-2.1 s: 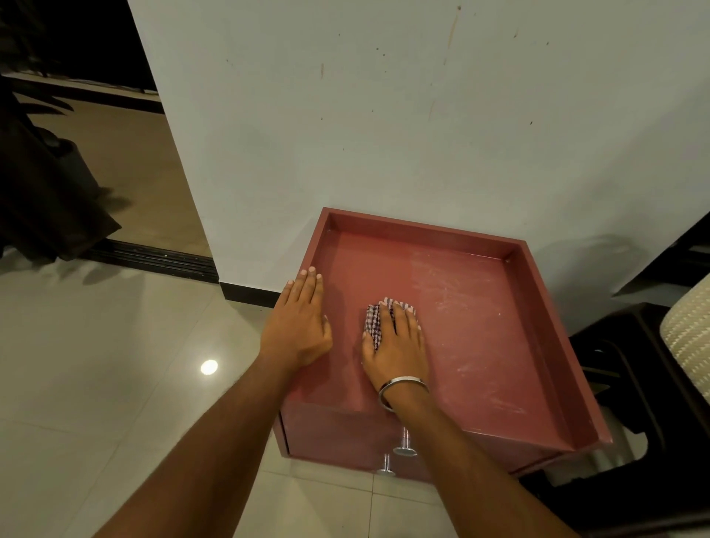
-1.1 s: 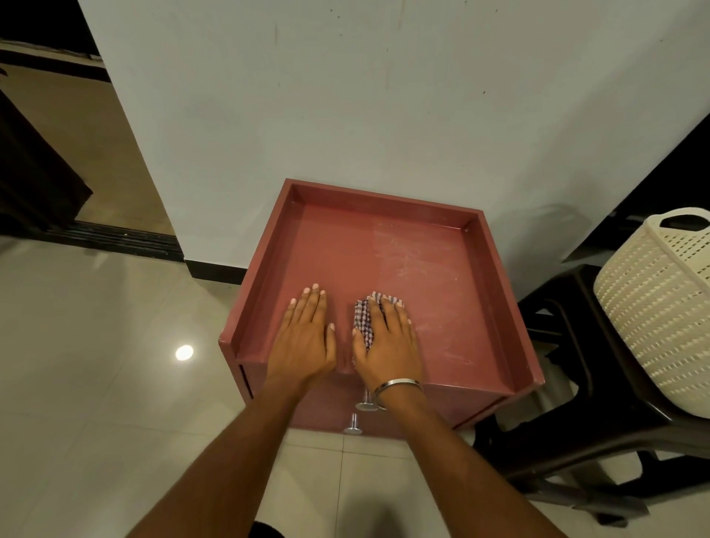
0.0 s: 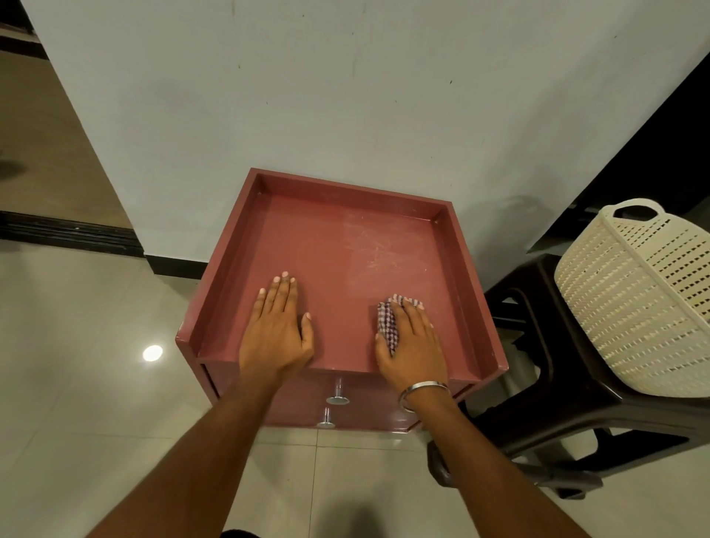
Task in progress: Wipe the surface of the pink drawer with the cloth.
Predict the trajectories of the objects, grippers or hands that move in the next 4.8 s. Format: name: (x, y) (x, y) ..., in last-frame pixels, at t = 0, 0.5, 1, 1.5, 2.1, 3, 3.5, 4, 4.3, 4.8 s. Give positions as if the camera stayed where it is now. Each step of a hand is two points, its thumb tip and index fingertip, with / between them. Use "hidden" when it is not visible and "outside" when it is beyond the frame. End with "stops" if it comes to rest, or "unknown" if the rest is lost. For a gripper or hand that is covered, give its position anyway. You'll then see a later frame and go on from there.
checkered cloth: (397, 319) (393, 317) (384, 313) (363, 288) (358, 276) (377, 256) (375, 244) (377, 237) (350, 233) (347, 220)
left hand: (307, 313)/(290, 276) (308, 312)/(287, 276) (310, 313)/(289, 276) (310, 313)/(291, 276) (309, 314)/(291, 276) (309, 314)/(291, 276) (310, 313)/(292, 274) (310, 314)/(292, 274) (309, 314)/(291, 274) (318, 277)/(310, 244)
right hand: (382, 334)/(396, 300) (387, 332)/(401, 296) (367, 329)/(384, 294) (348, 301)/(364, 271) (345, 288)/(358, 260) (361, 264)/(377, 242) (359, 253)/(375, 233) (365, 245)/(379, 228) (341, 243)/(353, 223) (336, 229)/(347, 208)

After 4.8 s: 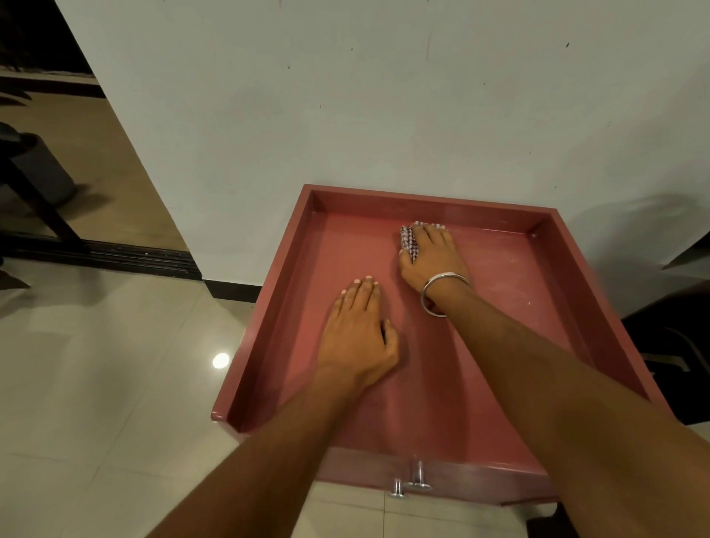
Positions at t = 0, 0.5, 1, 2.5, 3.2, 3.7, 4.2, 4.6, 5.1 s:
checkered cloth: (418, 240) (421, 231) (447, 237) (514, 283) (526, 310) (541, 325) (553, 340) (562, 359) (564, 339)
left hand: (388, 319)/(376, 275) (391, 298)/(379, 257) (393, 296)/(382, 255) (418, 308)/(404, 272) (436, 332)/(419, 289) (440, 341)/(422, 296) (449, 355)/(429, 308) (458, 369)/(437, 319) (462, 369)/(445, 317)
right hand: (405, 252)/(417, 225) (404, 241)/(419, 216) (432, 249)/(443, 223) (494, 296)/(504, 265) (512, 324)/(521, 287) (532, 341)/(542, 299) (541, 360)/(552, 314) (550, 383)/(556, 336) (550, 355)/(558, 313)

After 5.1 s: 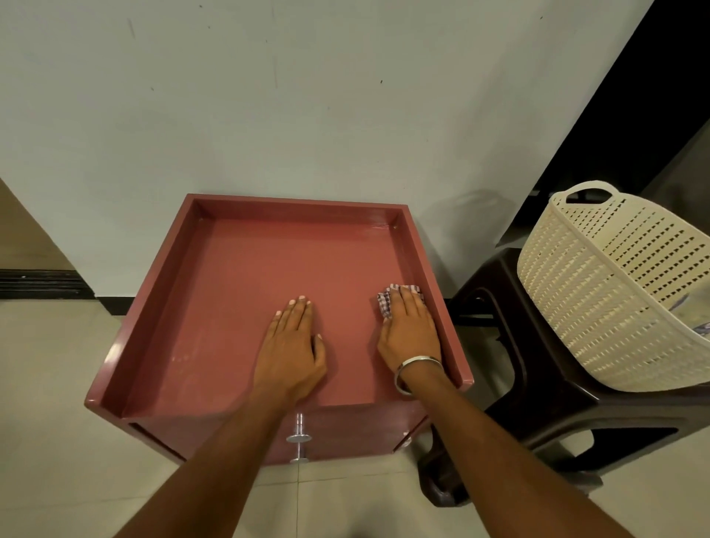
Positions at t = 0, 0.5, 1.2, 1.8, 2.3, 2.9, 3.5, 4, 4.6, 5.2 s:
checkered cloth: (399, 303) (386, 256) (376, 230) (366, 231) (377, 245) (388, 267) (398, 301) (399, 323) (404, 346) (396, 362)
left hand: (317, 334)/(308, 297) (316, 306)/(309, 274) (315, 275)/(306, 249) (314, 270)/(304, 244) (315, 286)/(304, 258) (316, 308)/(304, 275) (314, 335)/(300, 299) (312, 345)/(297, 308) (304, 364)/(290, 326) (301, 378)/(287, 338)
right hand: (390, 316)/(395, 284) (379, 268)/(385, 244) (370, 239)/(377, 220) (366, 238)/(370, 221) (369, 253)/(373, 232) (381, 277)/(385, 251) (390, 312)/(394, 283) (393, 339)/(395, 304) (392, 367)/(398, 329) (378, 375)/(385, 344)

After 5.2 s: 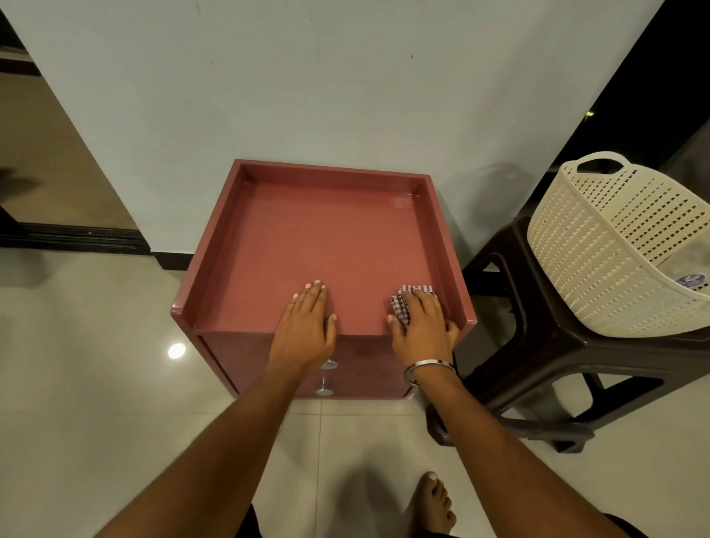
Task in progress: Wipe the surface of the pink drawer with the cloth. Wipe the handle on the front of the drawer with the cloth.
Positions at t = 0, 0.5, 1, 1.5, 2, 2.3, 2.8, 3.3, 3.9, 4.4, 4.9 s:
checkered cloth: (412, 306) (381, 317) (339, 322) (304, 333) (307, 389) (299, 403) (294, 418) (319, 391) (325, 398) (320, 394) (322, 394)
left hand: (332, 313)/(321, 281) (322, 330)/(311, 296) (316, 334)/(308, 300) (289, 332)/(291, 306) (309, 372)/(314, 358) (309, 384)/(308, 367) (299, 410)/(297, 392) (318, 373)/(311, 366) (320, 373)/(330, 374) (317, 367)/(325, 366) (321, 367)/(321, 364)
right hand: (396, 315)/(403, 292) (370, 342)/(375, 301) (342, 350)/(330, 307) (299, 345)/(306, 311) (311, 385)/(318, 358) (310, 398)/(314, 368) (310, 408)/(320, 388) (329, 376)/(335, 369) (329, 374)/(333, 361) stops

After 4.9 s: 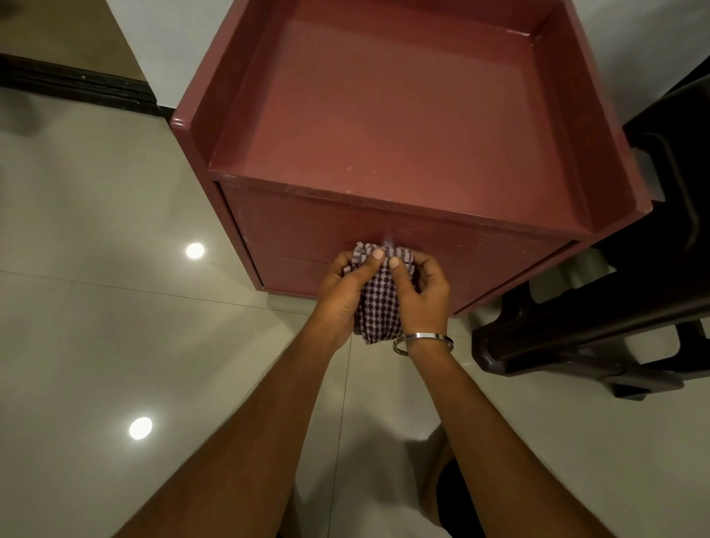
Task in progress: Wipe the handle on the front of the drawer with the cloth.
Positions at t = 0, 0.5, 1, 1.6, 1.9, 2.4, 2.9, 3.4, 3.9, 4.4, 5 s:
checkered cloth: (379, 291) (378, 297) (377, 297) (377, 294) (377, 293) (376, 287) (376, 294) (369, 300) (362, 329) (362, 315) (364, 310)
left hand: (384, 256)/(380, 253) (378, 262)/(375, 259) (377, 264)/(368, 258) (379, 257)/(370, 255) (380, 253)/(374, 258) (384, 242)/(368, 256) (376, 257)/(370, 257) (374, 274)/(368, 271) (363, 310)/(358, 302) (360, 306)/(352, 297) (364, 301)/(355, 292)
right hand: (393, 261)/(398, 252) (389, 268)/(397, 255) (390, 269)/(399, 257) (390, 261)/(402, 250) (393, 252)/(401, 244) (397, 241)/(402, 242) (385, 261)/(405, 254) (382, 275)/(397, 270) (374, 318)/(380, 308) (370, 311)/(376, 304) (374, 303)/(383, 296)

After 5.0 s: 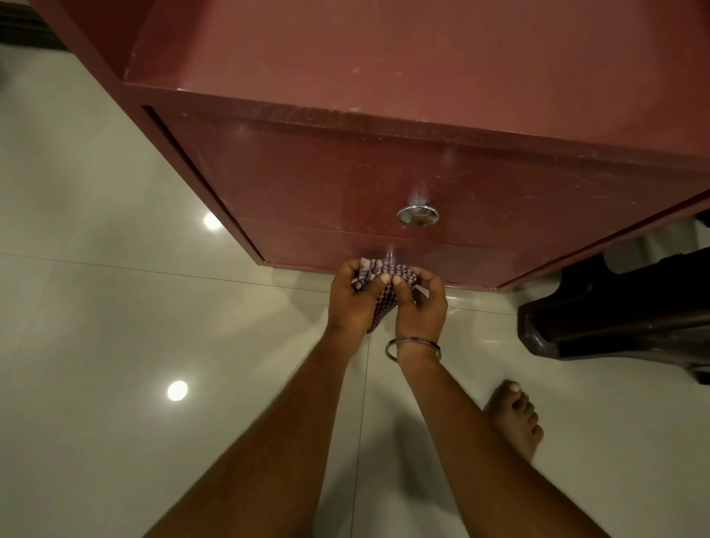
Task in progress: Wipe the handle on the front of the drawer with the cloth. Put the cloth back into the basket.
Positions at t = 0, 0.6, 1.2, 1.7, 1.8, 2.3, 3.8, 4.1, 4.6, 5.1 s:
checkered cloth: (385, 287) (378, 294) (381, 290) (375, 295) (375, 297) (377, 292) (464, 255) (610, 101) hidden hidden
left hand: (384, 276)/(373, 265) (374, 278)/(366, 267) (378, 267)/(373, 261) (372, 276)/(360, 268) (372, 276)/(359, 268) (373, 280)/(367, 268) (438, 181)/(434, 170) outside unknown
right hand: (398, 278)/(409, 270) (391, 283)/(402, 276) (391, 268)/(402, 260) (391, 284)/(403, 276) (393, 285)/(403, 277) (399, 285)/(406, 276) (464, 247)/(468, 213) (647, 72)/outside unknown

